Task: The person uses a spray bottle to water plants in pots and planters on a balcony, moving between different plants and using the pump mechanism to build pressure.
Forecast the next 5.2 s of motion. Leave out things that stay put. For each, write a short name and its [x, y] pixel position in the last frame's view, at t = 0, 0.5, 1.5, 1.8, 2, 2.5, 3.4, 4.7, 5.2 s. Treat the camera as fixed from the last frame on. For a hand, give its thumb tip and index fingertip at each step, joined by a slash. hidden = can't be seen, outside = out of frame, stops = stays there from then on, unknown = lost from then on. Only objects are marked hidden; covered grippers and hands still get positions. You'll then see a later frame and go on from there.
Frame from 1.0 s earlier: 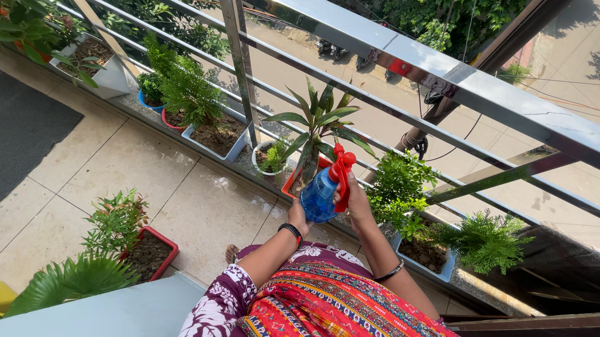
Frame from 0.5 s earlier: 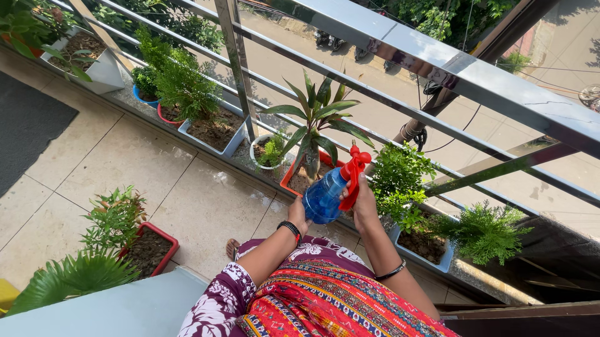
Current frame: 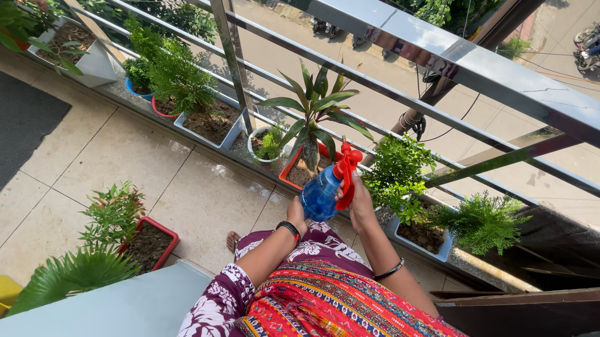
blue spray bottle with red pump: [328, 188] [306, 186] [186, 140] [176, 126] [166, 109] [155, 83] [113, 76] [88, 86] [95, 85]
left hand: [296, 197]/[305, 197] [281, 198]/[291, 197] [174, 163]/[187, 163] [166, 142]/[177, 143] [155, 125]/[165, 128] [156, 90]/[167, 95] [123, 76]/[134, 86] [101, 86]/[114, 102] [105, 85]/[118, 101]
right hand: [358, 173]/[343, 187] [326, 171]/[315, 185] [180, 109]/[178, 127] [171, 94]/[167, 109] [166, 79]/[158, 92] [148, 54]/[141, 63] [94, 54]/[91, 59] [59, 62]/[53, 69] [70, 63]/[63, 70]

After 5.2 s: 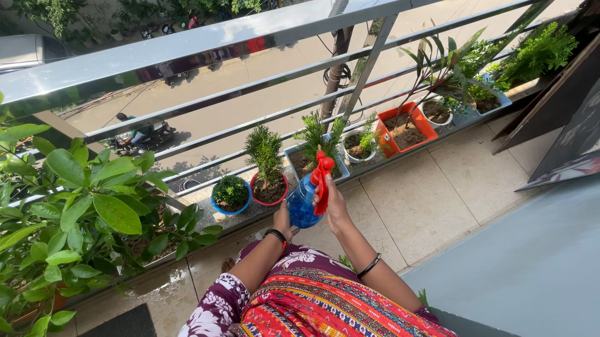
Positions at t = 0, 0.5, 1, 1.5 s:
blue spray bottle with red pump: [307, 195] [300, 199] [284, 193] [286, 193]
left hand: [284, 200]/[289, 206] [278, 204]/[289, 212] [263, 205]/[269, 217] [265, 203]/[273, 214]
right hand: [330, 177]/[319, 192] [310, 175]/[304, 192] [286, 168]/[283, 186] [290, 170]/[288, 187]

